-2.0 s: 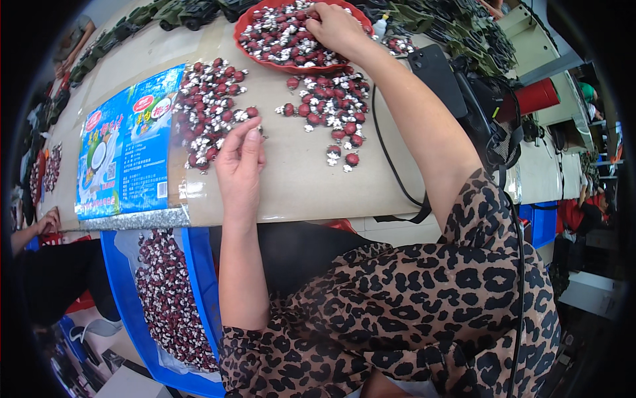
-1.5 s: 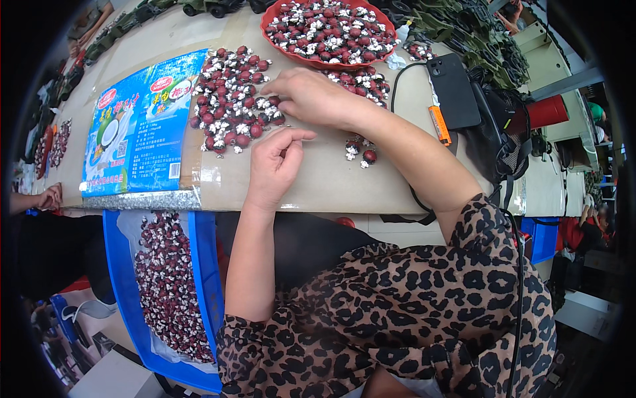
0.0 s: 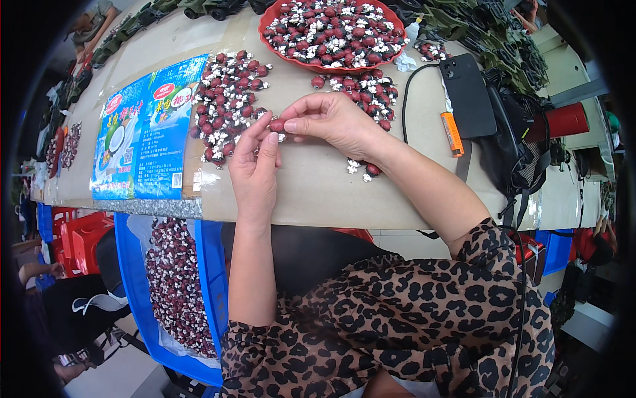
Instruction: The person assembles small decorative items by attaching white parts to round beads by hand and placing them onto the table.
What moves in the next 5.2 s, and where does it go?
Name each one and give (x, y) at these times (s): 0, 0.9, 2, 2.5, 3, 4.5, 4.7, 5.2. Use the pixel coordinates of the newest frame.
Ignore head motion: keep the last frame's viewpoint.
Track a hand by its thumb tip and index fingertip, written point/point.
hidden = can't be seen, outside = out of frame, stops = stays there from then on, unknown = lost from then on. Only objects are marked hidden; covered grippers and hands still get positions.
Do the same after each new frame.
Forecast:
dark red bead figurine with white parts: (277, 126) (266, 153) hidden (270, 159) (251, 169) (257, 155) stops
dark red bead figurine with white parts: hidden (286, 127) (280, 130) (266, 124) (246, 155) (260, 147) (259, 147) (264, 146)
left hand: (277, 136)/(270, 116) (290, 139)/(280, 119) (273, 135)/(274, 118) (262, 131)/(272, 115) (221, 138)/(239, 130) (283, 140)/(277, 120) stops
right hand: (291, 125)/(283, 118) (294, 128)/(284, 125) (293, 124)/(287, 123) (292, 114)/(288, 110) (288, 148)/(279, 123) (290, 125)/(284, 120) (286, 124)/(280, 120) (292, 119)/(277, 112)

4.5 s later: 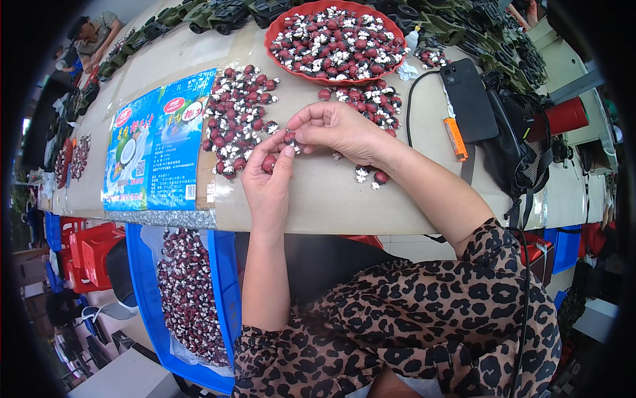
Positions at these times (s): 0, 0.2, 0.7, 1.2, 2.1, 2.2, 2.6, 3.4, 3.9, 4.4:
dark red bead figurine with white parts: (290, 139) (289, 139) (293, 138) (166, 216) hidden hidden hidden hidden hidden hidden
dark red bead figurine with white parts: hidden hidden hidden (276, 149) (285, 144) (286, 144) (286, 143) (282, 148) (250, 174) (257, 173)
dark red bead figurine with white parts: hidden hidden hidden hidden hidden hidden hidden hidden (273, 158) (286, 143)
left hand: (293, 151)/(286, 132) (292, 151)/(285, 132) (295, 151)/(285, 128) (159, 223)/(166, 213) (286, 155)/(281, 136) (286, 156)/(281, 137) (283, 153)/(278, 136) (295, 156)/(277, 142) (239, 161)/(243, 154) (278, 151)/(270, 132)
right hand: (298, 137)/(292, 133) (295, 136)/(289, 132) (301, 132)/(285, 125) (292, 152)/(278, 136) (295, 149)/(288, 138) (295, 151)/(288, 139) (295, 153)/(288, 140) (291, 143)/(285, 140) (285, 171)/(274, 155) (297, 153)/(289, 136)

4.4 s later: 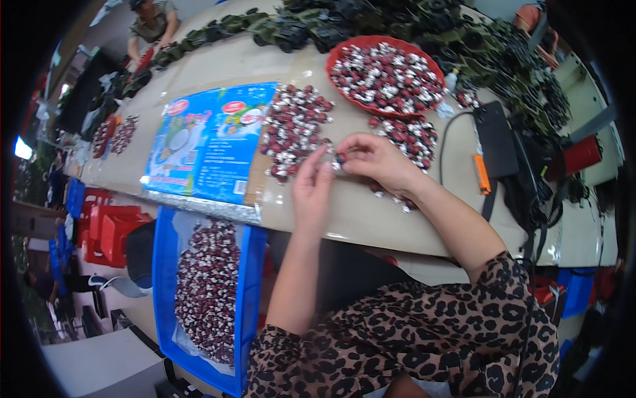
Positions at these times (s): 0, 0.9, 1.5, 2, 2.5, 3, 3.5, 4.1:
dark red bead figurine with white parts: (309, 182) (319, 183) (322, 183) (310, 183) (306, 181) (315, 182) stops
dark red bead figurine with white parts: (338, 161) (340, 161) (341, 161) (299, 172) (305, 175) (318, 177) (317, 176) hidden
dark red bead figurine with white parts: (325, 144) (325, 144) (325, 144) (325, 144) (337, 152) (339, 164) (338, 160) (334, 164)
left hand: (330, 166)/(325, 149) (336, 170)/(332, 155) (343, 172)/(333, 153) (286, 172)/(300, 161) (319, 166)/(319, 156) (335, 173)/(334, 161) (335, 169)/(334, 159) (330, 169)/(332, 157)
right hand: (347, 171)/(341, 155) (348, 168)/(338, 152) (348, 156)/(335, 151) (341, 155)/(338, 145) (341, 158)/(336, 150) (346, 173)/(339, 161) (343, 173)/(340, 156) (340, 179)/(339, 159)

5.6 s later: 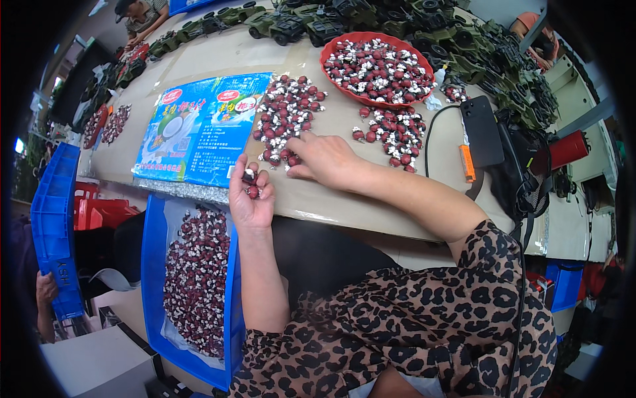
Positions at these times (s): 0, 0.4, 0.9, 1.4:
dark red bead figurine with white parts: (293, 160) (307, 148) hidden hidden
left hand: (236, 165)/(242, 156) (247, 161)/(248, 155) (146, 279)/(152, 274) (149, 286)/(153, 271)
right hand: (298, 172)/(299, 151) (311, 156)/(309, 138) (240, 78)/(239, 86) (200, 116)/(201, 127)

